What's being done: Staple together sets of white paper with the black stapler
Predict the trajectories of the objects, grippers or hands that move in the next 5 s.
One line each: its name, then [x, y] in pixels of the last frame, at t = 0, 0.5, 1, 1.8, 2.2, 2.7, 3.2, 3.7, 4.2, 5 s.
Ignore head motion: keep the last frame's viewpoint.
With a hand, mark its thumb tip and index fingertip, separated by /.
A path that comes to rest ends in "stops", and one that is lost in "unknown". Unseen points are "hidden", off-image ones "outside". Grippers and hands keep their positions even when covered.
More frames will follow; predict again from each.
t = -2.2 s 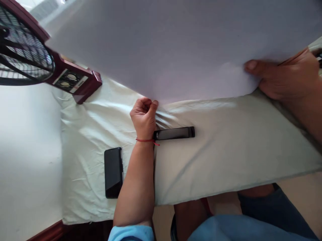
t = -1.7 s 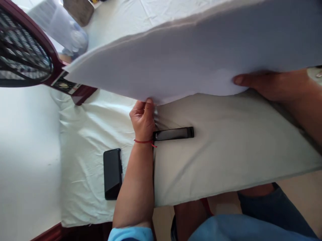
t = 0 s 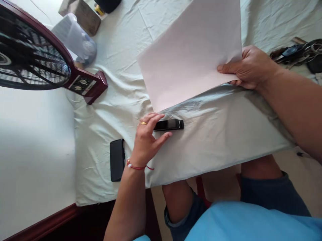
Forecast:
stack of white paper: [194, 54] [194, 60] [192, 66] [191, 65] [191, 65] [189, 53] [188, 55] [189, 58] [193, 52] [191, 49]
black stapler: [168, 125] [152, 128] [148, 127] [156, 126] [156, 126] [168, 134] stops
left hand: [166, 127]/[162, 116] [149, 134]/[146, 124] [147, 133]/[143, 123] [151, 128]/[151, 122] [153, 128]/[152, 122] [131, 119]/[143, 115] [157, 98]/[155, 97] [155, 97]/[154, 104] [152, 96]/[156, 100] [148, 94]/[154, 105]
right hand: [216, 69]/[222, 68] [214, 73]/[220, 72] [214, 77]/[219, 77] [214, 76]/[219, 76] [213, 74]/[216, 76] [216, 66]/[214, 63] [220, 58]/[217, 49] [223, 55]/[219, 47] [222, 55]/[220, 48] [225, 54]/[223, 47]

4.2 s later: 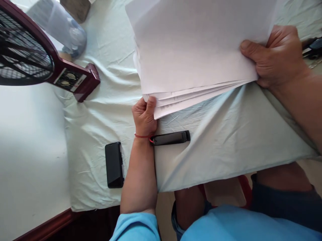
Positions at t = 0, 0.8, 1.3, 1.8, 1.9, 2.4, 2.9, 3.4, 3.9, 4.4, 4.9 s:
stack of white paper: [204, 42] [202, 37] [200, 42] [200, 42] [202, 43] [198, 40] [179, 33] [169, 35] [184, 49] [181, 46] [183, 54]
left hand: [153, 95]/[157, 99] [148, 92]/[154, 105] [150, 93]/[148, 105] [142, 91]/[149, 101] [143, 92]/[148, 100] [142, 91]/[149, 101] [145, 102]/[129, 92] [147, 102]/[145, 97] [161, 106]/[149, 96] [160, 103]/[154, 98] [151, 100]/[152, 97]
right hand: [241, 45]/[238, 37] [244, 44]/[241, 35] [241, 47]/[239, 39] [242, 47]/[240, 38] [241, 48]/[239, 40] [243, 46]/[241, 36] [244, 54]/[240, 36] [242, 64]/[242, 44] [229, 83]/[226, 56] [224, 83]/[222, 63] [231, 71]/[224, 64]

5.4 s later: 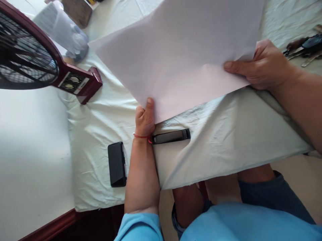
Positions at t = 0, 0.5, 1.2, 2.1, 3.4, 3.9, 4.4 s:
stack of white paper: [186, 57] [184, 58] [198, 61] [202, 60] [204, 70] [203, 68] [202, 67]
black stapler: [171, 137] [171, 137] [171, 137] [168, 133] [155, 129] [158, 129] [162, 128]
left hand: [149, 97]/[155, 96] [161, 101]/[161, 99] [165, 102]/[161, 104] [164, 140]/[166, 126] [151, 139]/[145, 126] [152, 125]/[154, 120] [159, 124]/[160, 120]
right hand: [227, 68]/[225, 64] [227, 65]/[224, 58] [229, 64]/[231, 64] [229, 64]/[233, 65] [232, 69]/[240, 72] [229, 69]/[233, 68] [230, 68]/[229, 65]

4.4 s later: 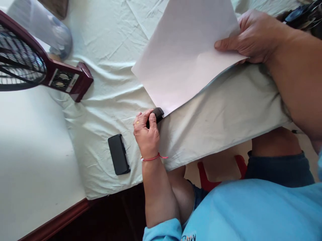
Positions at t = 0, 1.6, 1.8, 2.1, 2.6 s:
stack of white paper: [189, 50] [172, 47] [169, 47] [169, 49] [169, 52]
black stapler: [155, 116] [171, 135] stops
left hand: [152, 113]/[154, 110] [154, 107]/[150, 117] [144, 103]/[151, 114] [142, 103]/[144, 115] unknown
right hand: [216, 48]/[216, 46] [215, 36]/[209, 28] [216, 37]/[209, 28] [215, 40]/[208, 29] [214, 44]/[208, 32]

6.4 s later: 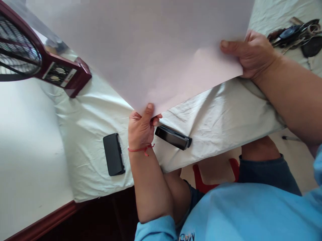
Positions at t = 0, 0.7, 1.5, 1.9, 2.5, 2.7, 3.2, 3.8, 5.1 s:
stack of white paper: [161, 40] [176, 53] [176, 32] [175, 31] [188, 54] [188, 56] [187, 57] [191, 60] [187, 53]
black stapler: [173, 137] [173, 137] [173, 137] [150, 123] [144, 123] [143, 123] [144, 121] [146, 121] [156, 122]
left hand: [156, 100]/[151, 105] [152, 99]/[148, 108] [177, 147]/[174, 129] [151, 128]/[148, 118] [139, 128]/[136, 117] [139, 128]/[135, 119] [140, 124]/[137, 117] [142, 118]/[140, 117] [152, 116]/[154, 121]
right hand: [223, 48]/[211, 36] [211, 61]/[209, 59] [219, 47]/[216, 36] [219, 46]/[217, 34] [214, 60]/[212, 53] [214, 62]/[211, 55] [215, 61]/[210, 55] [216, 63]/[213, 58] [213, 57]/[212, 54]

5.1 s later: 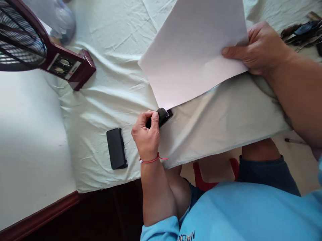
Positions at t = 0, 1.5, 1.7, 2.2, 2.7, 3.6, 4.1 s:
stack of white paper: [195, 48] [186, 51] [186, 46] [185, 51] [183, 57] [178, 32] [163, 30]
black stapler: [160, 118] [174, 126] stops
left hand: [156, 113]/[158, 117] [161, 106]/[159, 108] [166, 108]/[160, 114] [149, 102]/[145, 111] [145, 100]/[145, 111] [162, 108]/[150, 102] [153, 109]/[143, 105]
right hand: [222, 54]/[221, 50] [228, 42]/[224, 34] [229, 40]/[224, 31] [228, 46]/[222, 38] [227, 49]/[219, 40] [239, 31]/[232, 13] [229, 55]/[220, 39]

